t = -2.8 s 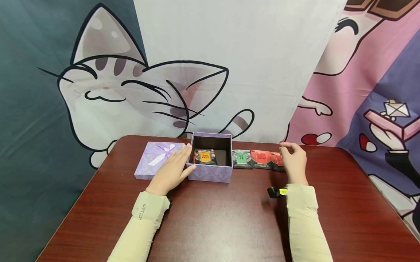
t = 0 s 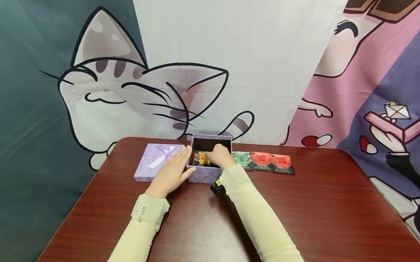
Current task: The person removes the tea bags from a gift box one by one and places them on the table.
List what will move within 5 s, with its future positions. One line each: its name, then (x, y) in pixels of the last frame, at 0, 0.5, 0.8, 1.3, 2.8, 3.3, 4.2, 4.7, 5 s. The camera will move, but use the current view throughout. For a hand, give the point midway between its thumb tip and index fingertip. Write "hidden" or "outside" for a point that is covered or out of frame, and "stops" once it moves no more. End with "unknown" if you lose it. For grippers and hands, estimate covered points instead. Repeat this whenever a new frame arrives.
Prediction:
yellow-label tea bag: (204, 159) (202, 157) (201, 157) (200, 153) (209, 144) (226, 147) (248, 160) (246, 171) (245, 175)
right hand: (208, 155) (211, 157) (207, 156) (205, 151) (217, 142) (237, 148) (260, 158) (256, 169) (254, 174)

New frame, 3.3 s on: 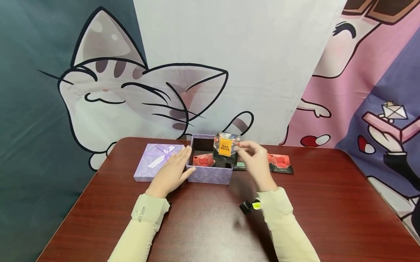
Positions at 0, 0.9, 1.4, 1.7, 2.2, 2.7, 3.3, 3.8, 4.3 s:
yellow-label tea bag: (226, 147) (248, 159) (246, 171) (245, 175) (243, 176) (243, 177) (241, 178) (241, 178) hidden
right hand: (237, 148) (260, 158) (255, 169) (253, 174) (253, 176) (253, 175) (247, 162) (231, 152) (213, 142)

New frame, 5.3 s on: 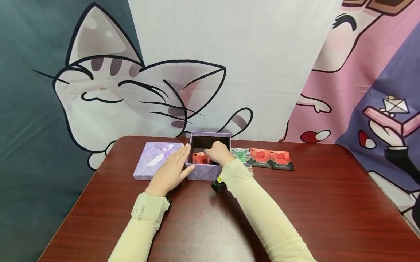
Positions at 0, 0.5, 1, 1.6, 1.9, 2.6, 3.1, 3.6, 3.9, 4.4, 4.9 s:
red tea bag: (202, 159) (201, 158) (200, 158) (200, 155) (200, 152) (202, 145) (210, 144) (226, 144) (237, 148) (253, 154) (262, 162)
right hand: (207, 152) (206, 154) (208, 151) (206, 149) (205, 147) (206, 141) (217, 142) (237, 142) (248, 145) (264, 149) (271, 158)

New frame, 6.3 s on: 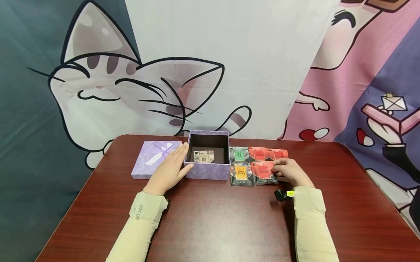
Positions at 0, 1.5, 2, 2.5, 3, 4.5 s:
right hand: (272, 169) (252, 152) (226, 147) (212, 142) (206, 148) (206, 150)

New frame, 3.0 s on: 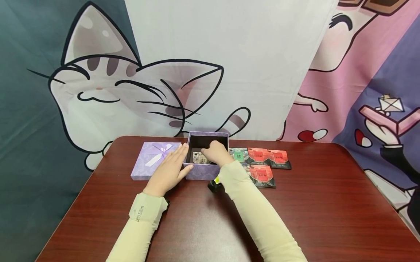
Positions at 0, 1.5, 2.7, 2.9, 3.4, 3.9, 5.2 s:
beige tea bag: (201, 159) (199, 157) (198, 150) (198, 148) (199, 142) (206, 139) (252, 148)
right hand: (205, 149) (205, 151) (203, 145) (203, 142) (206, 137) (215, 136) (264, 146)

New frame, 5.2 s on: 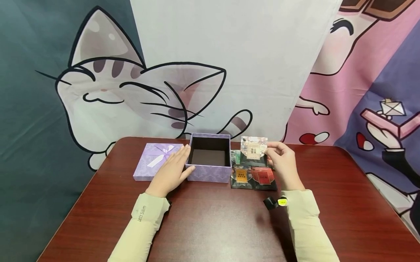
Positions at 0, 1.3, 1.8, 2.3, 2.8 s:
beige tea bag: (253, 150) (285, 171) (286, 176) stops
right hand: (266, 148) (295, 166) (297, 173) stops

